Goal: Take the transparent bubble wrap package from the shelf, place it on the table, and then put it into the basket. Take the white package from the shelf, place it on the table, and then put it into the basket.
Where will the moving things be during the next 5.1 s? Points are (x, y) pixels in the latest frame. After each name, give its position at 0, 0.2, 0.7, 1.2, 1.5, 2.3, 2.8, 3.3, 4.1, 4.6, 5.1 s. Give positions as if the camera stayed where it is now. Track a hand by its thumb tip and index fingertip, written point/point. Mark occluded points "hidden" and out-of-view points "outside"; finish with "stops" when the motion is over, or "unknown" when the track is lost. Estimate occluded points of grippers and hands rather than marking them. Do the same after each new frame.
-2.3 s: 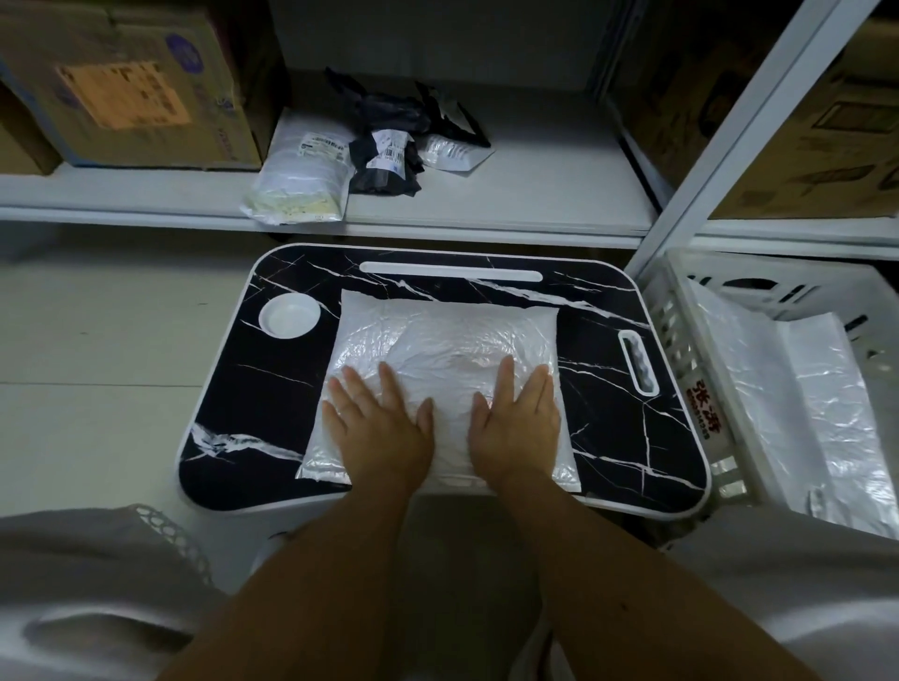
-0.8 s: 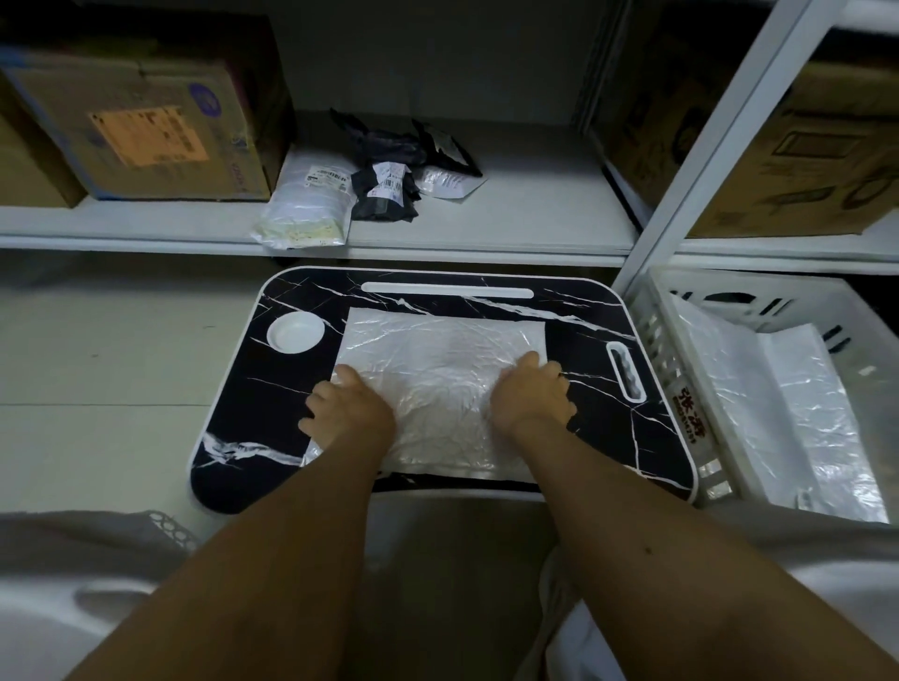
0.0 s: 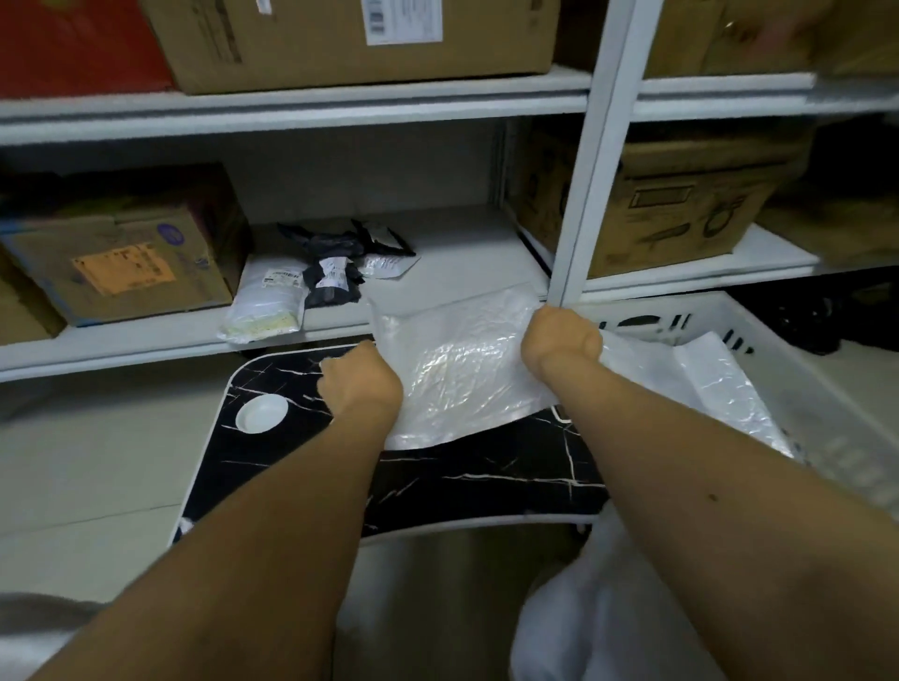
translucent bubble wrap package: (461, 368) (569, 343) (827, 457) (797, 508) (751, 508) (741, 517) (719, 458) stops
white padded package: (267, 299) (267, 299) (267, 299) (267, 299) (267, 299) (267, 299) (267, 299) (267, 299) (267, 299) (280, 348) (386, 403)
left hand: (366, 369)/(371, 364) (458, 332)/(457, 310) (731, 451)/(718, 457) (748, 519)/(734, 468) (705, 559)/(703, 474) (691, 507)/(667, 490) (674, 384)/(655, 378) (424, 378)/(409, 373) (321, 380)/(322, 386) (294, 396)/(286, 405) (370, 462)/(360, 466)
right hand: (549, 336)/(548, 329) (651, 319)/(656, 307) (881, 434)/(880, 435) (728, 455)/(786, 443) (697, 486)/(764, 457) (687, 488)/(751, 467) (675, 368)/(690, 380) (472, 344)/(484, 352) (313, 337)/(295, 322) (338, 426)/(302, 389) (467, 480)/(432, 446)

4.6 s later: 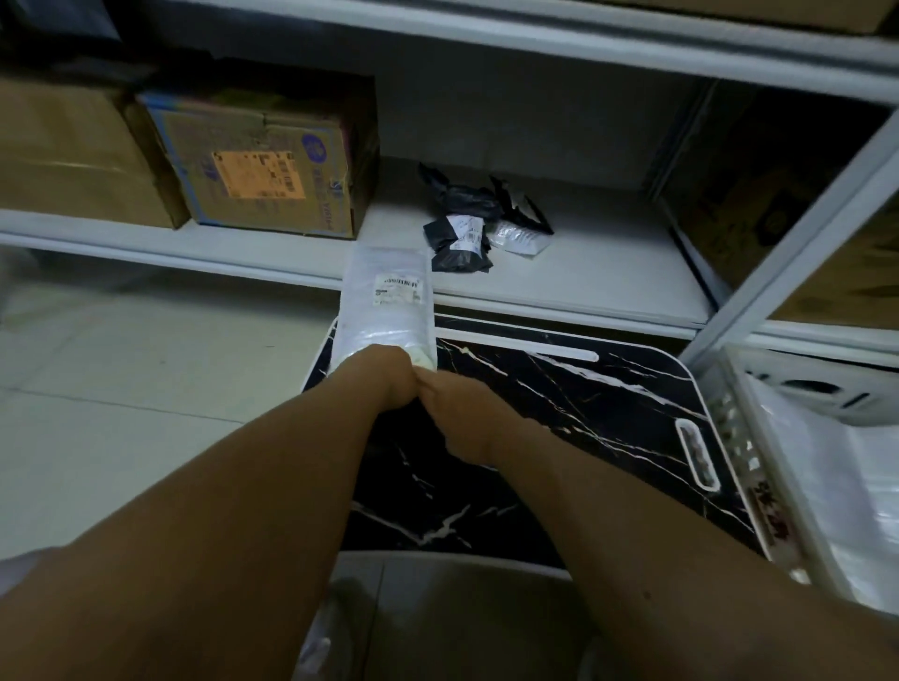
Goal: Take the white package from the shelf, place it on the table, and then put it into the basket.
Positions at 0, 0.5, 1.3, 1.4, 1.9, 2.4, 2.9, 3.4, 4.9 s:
white padded package: (386, 309) (490, 403) (510, 422) (510, 418) (512, 421) (511, 432) (508, 453) (508, 454) (514, 431)
left hand: (404, 379)/(391, 384) (486, 494)/(468, 490) (526, 472)/(520, 420) (523, 471)/(518, 423) (521, 438)/(518, 402) (514, 426)/(507, 386) (508, 401)/(511, 360) (508, 408)/(486, 378) (489, 418)/(450, 389)
right hand: (442, 425)/(410, 369) (594, 549)/(553, 488) (524, 471)/(535, 420) (522, 471)/(532, 424) (528, 435)/(531, 406) (522, 412)/(524, 390) (519, 387)/(524, 358) (516, 391)/(516, 374) (556, 423)/(565, 393)

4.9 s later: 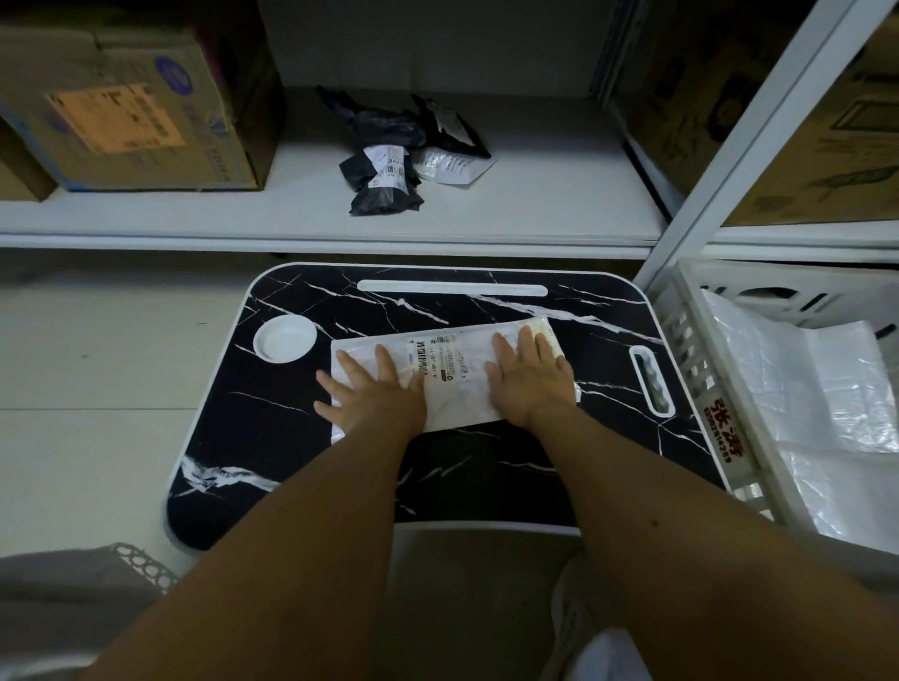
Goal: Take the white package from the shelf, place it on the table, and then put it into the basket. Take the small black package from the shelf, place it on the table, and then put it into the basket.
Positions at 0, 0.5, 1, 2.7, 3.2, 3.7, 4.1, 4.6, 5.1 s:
white padded package: (449, 376) (443, 404) (534, 399) (885, 588) outside outside hidden hidden hidden
left hand: (418, 366)/(375, 342) (347, 404)/(325, 382) (424, 364)/(399, 351) unknown
right hand: (490, 361)/(499, 329) (544, 386)/(560, 372) (644, 331)/(643, 329) (786, 510)/(879, 519) (797, 505)/(884, 514) (833, 377)/(841, 388) (563, 307)/(573, 311) (394, 246)/(384, 229) (373, 220)/(352, 175)

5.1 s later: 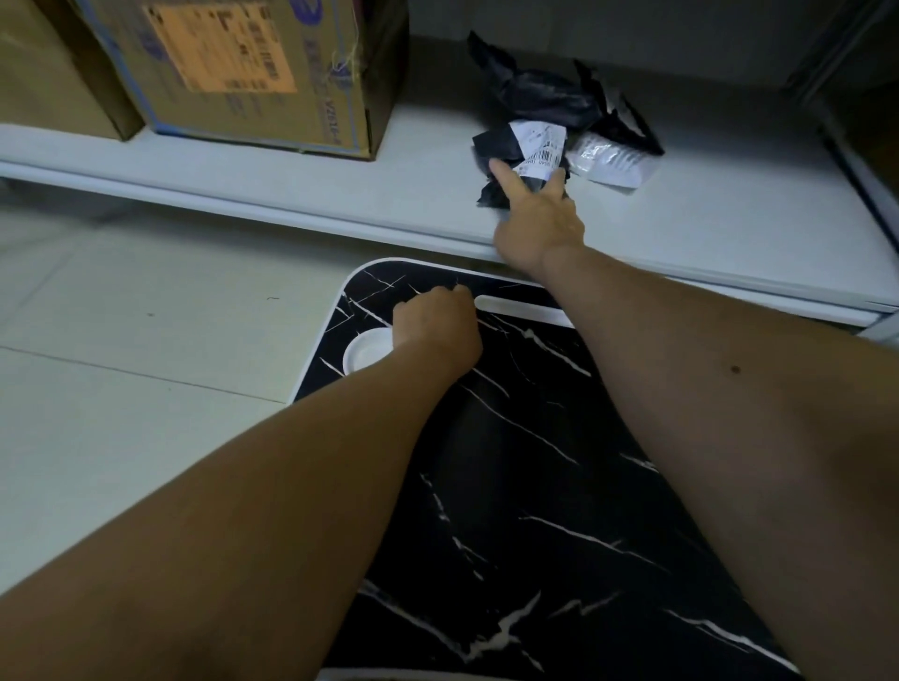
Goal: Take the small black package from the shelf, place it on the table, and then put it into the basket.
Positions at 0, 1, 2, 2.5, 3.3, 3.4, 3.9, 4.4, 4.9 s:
small black package with white label: (520, 163) (524, 325) (538, 424) (532, 422) (517, 410) (523, 410) (566, 443) (561, 450) (560, 457)
left hand: (458, 317)/(457, 290) (493, 413)/(474, 377) (576, 538)/(565, 459) (551, 487)/(527, 471) (544, 442)/(498, 386) (540, 444)/(455, 408) (489, 444)/(472, 415) (489, 417)/(482, 435) (495, 419)/(470, 427)
right hand: (516, 226)/(498, 162) (565, 407)/(560, 347) (584, 531)/(602, 447) (566, 507)/(567, 444) (555, 435)/(555, 388) (563, 435)/(566, 396) (637, 422)/(662, 418) (631, 392)/(625, 406) (666, 440)/(696, 446)

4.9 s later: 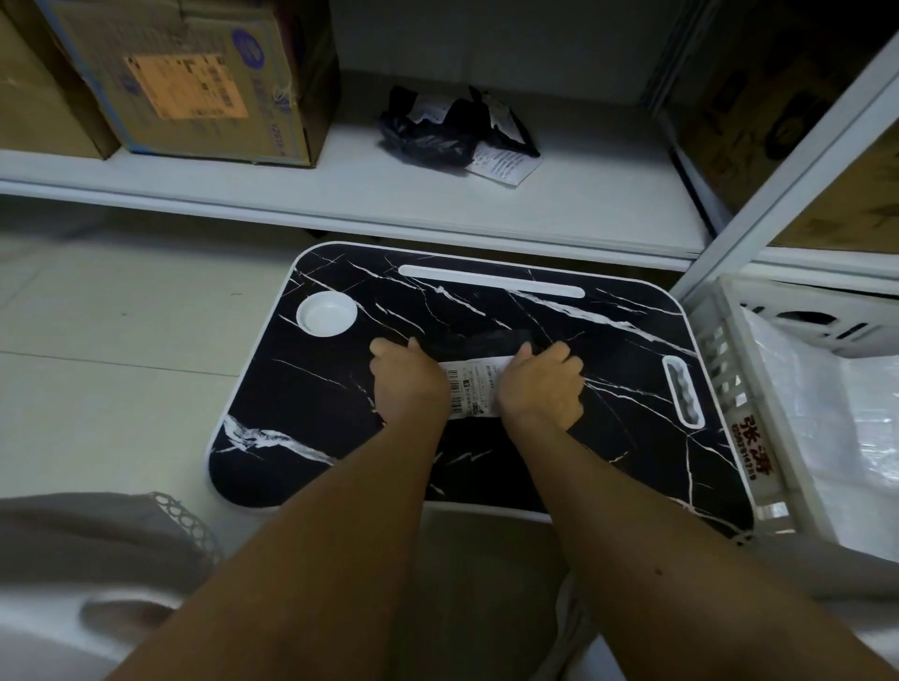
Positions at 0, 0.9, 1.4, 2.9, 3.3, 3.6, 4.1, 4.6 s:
small black package with white label: (475, 383) (481, 396) (484, 399) (473, 401) (482, 408) (581, 366) outside outside
left hand: (408, 337)/(393, 349) (413, 389)/(399, 367) (461, 407)/(454, 360) (424, 398)/(398, 381) unknown
right hand: (529, 344)/(556, 352) (532, 381)/(559, 390) (468, 405)/(472, 363) (533, 388)/(559, 386) (521, 395)/(509, 388) (618, 342)/(608, 341) outside outside

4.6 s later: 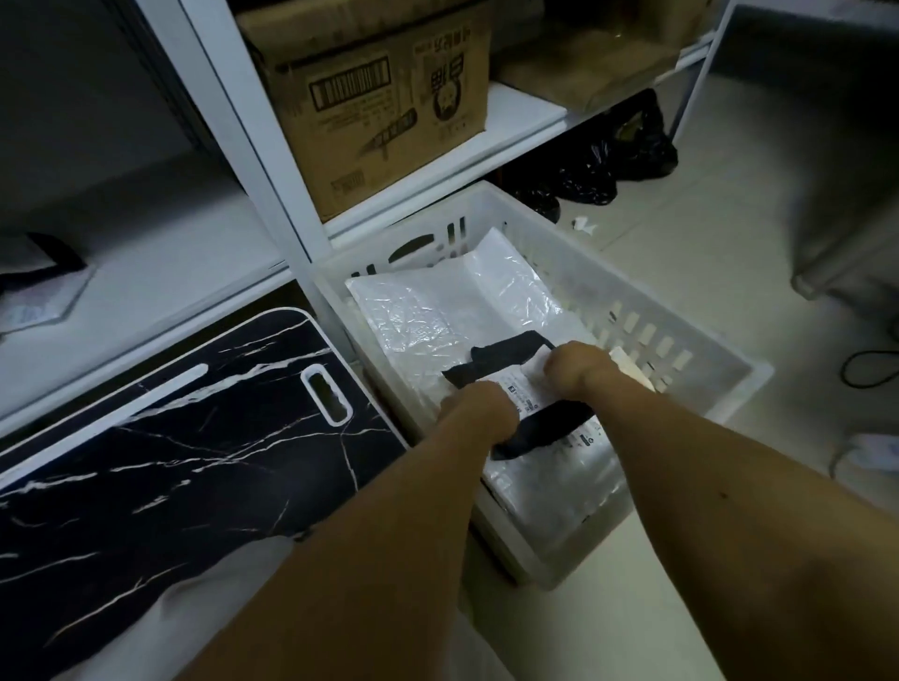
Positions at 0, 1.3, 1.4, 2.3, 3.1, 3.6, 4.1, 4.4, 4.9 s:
small black package with white label: (520, 395) (476, 416) stops
small black package with barcode label: (35, 257) (35, 257) (35, 257) (35, 257) (25, 274) (21, 354) (36, 536) (51, 546) (64, 540)
left hand: (500, 415)/(487, 407) (402, 357)/(410, 333) (356, 345)/(373, 322) outside outside outside outside outside (46, 595)/(14, 556)
right hand: (539, 366)/(555, 374) (424, 318)/(444, 318) (388, 304)/(407, 302) outside outside/(24, 297) outside/(13, 366) outside/(18, 636) (45, 590)/(40, 583) (57, 583)/(44, 534)

